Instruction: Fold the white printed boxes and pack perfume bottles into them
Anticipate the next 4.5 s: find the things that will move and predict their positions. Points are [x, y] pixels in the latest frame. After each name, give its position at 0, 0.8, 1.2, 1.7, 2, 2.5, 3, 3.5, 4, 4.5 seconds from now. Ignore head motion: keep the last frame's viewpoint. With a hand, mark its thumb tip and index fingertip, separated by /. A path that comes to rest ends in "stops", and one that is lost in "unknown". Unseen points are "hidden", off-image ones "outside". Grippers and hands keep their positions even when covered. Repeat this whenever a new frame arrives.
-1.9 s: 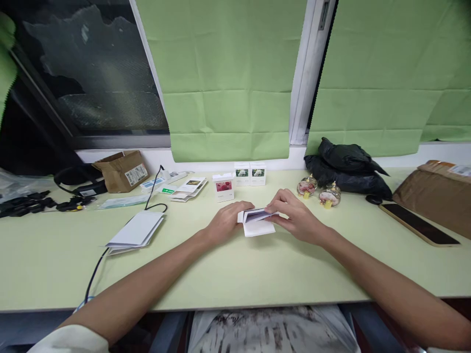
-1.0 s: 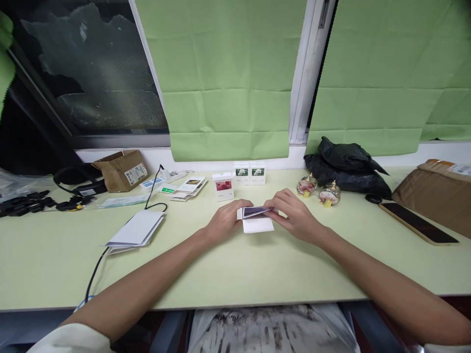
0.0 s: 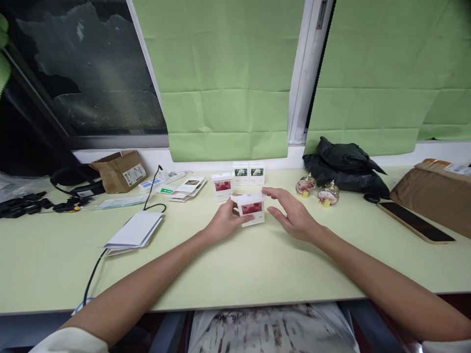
white box with red flower print: [252, 209] [263, 199] [271, 189] [267, 190] stops
white box with red flower print: [222, 187] [222, 187] [223, 187] [234, 192] stops
left hand: [253, 215]/[247, 200] [241, 205]/[235, 200] [227, 194]/[210, 182] [232, 197]/[230, 191] [232, 198]/[230, 190] [232, 200]/[230, 191] [233, 203]/[228, 189] [218, 190]/[213, 180] [232, 198]/[231, 194] [238, 205]/[239, 201]
right hand: [270, 210]/[264, 190] [270, 202]/[269, 198] [275, 194]/[276, 187] [273, 196]/[272, 191] [273, 197]/[271, 192] [272, 198]/[270, 194] [273, 202]/[271, 192] [307, 181]/[312, 168] [306, 183]/[307, 176] [304, 183]/[302, 181]

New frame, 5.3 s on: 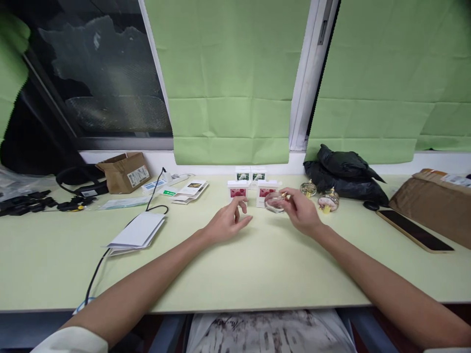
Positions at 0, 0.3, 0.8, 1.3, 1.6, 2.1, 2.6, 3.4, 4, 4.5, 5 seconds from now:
round pink perfume bottle: [274, 202] [260, 218] [259, 220] [258, 220] [256, 219] [256, 220] [256, 219] [254, 219] [256, 221] stops
left hand: [249, 218]/[249, 204] [258, 227]/[257, 211] [259, 228]/[253, 220] [256, 227]/[251, 220] [255, 226]/[249, 219] [255, 225]/[249, 219] [256, 227]/[250, 219] [256, 221]/[253, 217] [257, 222]/[256, 217] [258, 223]/[256, 222] [257, 223]/[255, 222]
right hand: [282, 200]/[279, 193] [264, 214]/[260, 208] [261, 219]/[259, 212] [296, 186]/[292, 184] [297, 196]/[297, 191] [298, 198]/[299, 197] [298, 194]/[298, 194] [272, 205]/[270, 204] [269, 210]/[265, 207] [268, 209]/[265, 211] [267, 210]/[265, 211]

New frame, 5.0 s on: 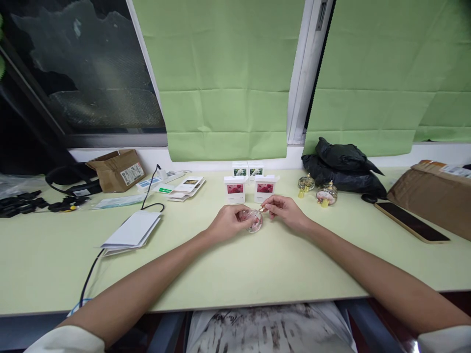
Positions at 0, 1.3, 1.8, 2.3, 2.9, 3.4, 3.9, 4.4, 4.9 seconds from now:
right hand: [265, 205]/[263, 207] [266, 208]/[265, 201] [266, 208]/[268, 208] [265, 210]/[269, 210] [264, 209]/[267, 210] [264, 209]/[267, 209] [263, 205]/[266, 203] [261, 208]/[263, 204] [297, 182]/[298, 177]

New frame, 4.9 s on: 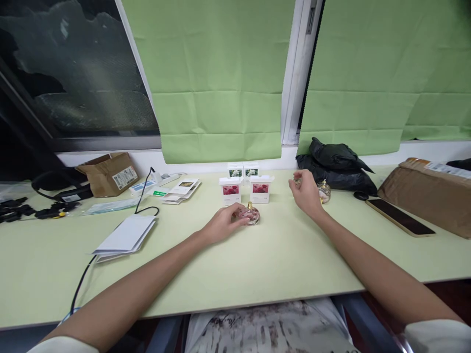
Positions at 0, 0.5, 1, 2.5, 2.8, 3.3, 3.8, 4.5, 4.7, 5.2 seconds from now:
round pink perfume bottle: [249, 216] [249, 215] [250, 216] [245, 213] [236, 208] stops
round pink perfume bottle: [324, 196] [324, 196] [324, 196] [324, 196] [324, 196] [318, 195] [314, 193] [294, 200] [286, 202] [257, 218]
gold perfume cap: [295, 192] [295, 192] [269, 190] [246, 202] [236, 198] stops
left hand: [249, 218]/[247, 213] [248, 221]/[247, 214] [248, 221]/[248, 213] [245, 218]/[244, 213] [237, 212]/[234, 208] [235, 207]/[232, 201] [232, 203]/[232, 197] [228, 201]/[228, 200] [237, 210]/[237, 209] [255, 229]/[253, 216]
right hand: [291, 181]/[292, 177] [295, 195]/[291, 191] [273, 193]/[272, 185] [257, 220]/[251, 196] [268, 203]/[266, 204] [301, 179]/[303, 179] [315, 189]/[318, 183] [303, 186]/[299, 182] [289, 199]/[283, 198] [261, 211]/[253, 210]

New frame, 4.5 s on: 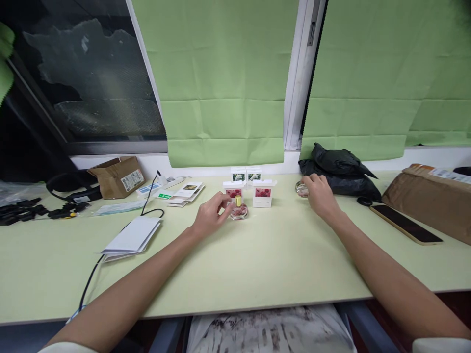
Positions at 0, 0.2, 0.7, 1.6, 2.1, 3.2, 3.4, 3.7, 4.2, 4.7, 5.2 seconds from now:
round pink perfume bottle: [295, 205] [288, 207] [259, 222] [257, 223] [257, 222] [259, 226] stops
small gold spray nozzle: hidden hidden [314, 207] [278, 210] [258, 212] [259, 216] stops
left hand: [231, 205]/[231, 204] [240, 214]/[240, 213] [257, 233]/[255, 220] [254, 229]/[252, 224] [256, 231]/[249, 228] [253, 227]/[250, 225] [253, 229]/[255, 223] [262, 239]/[257, 226] [258, 233]/[250, 232] stops
right hand: [306, 191]/[301, 187] [291, 204]/[285, 203] [263, 215]/[255, 214] [305, 202]/[302, 201] [263, 211]/[258, 211] [264, 215]/[259, 215] [263, 216]/[258, 215] [263, 217]/[258, 216] [264, 217]/[256, 216] [264, 215]/[257, 215] [265, 216]/[258, 219]

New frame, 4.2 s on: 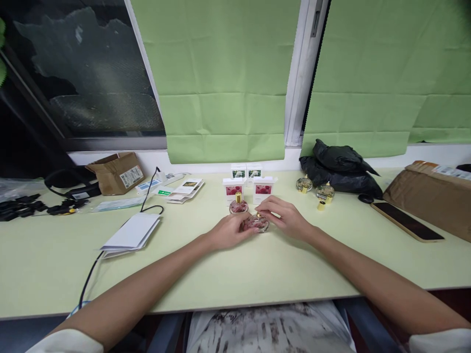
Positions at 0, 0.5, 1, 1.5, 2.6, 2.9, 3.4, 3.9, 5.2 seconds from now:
right hand: [264, 214]/[256, 213] [264, 213]/[257, 213] [265, 213]/[258, 216] [264, 212]/[258, 215] [264, 212]/[261, 218] [263, 213]/[262, 219] [264, 214]/[260, 219] [263, 212]/[263, 220] [263, 216]/[258, 214]

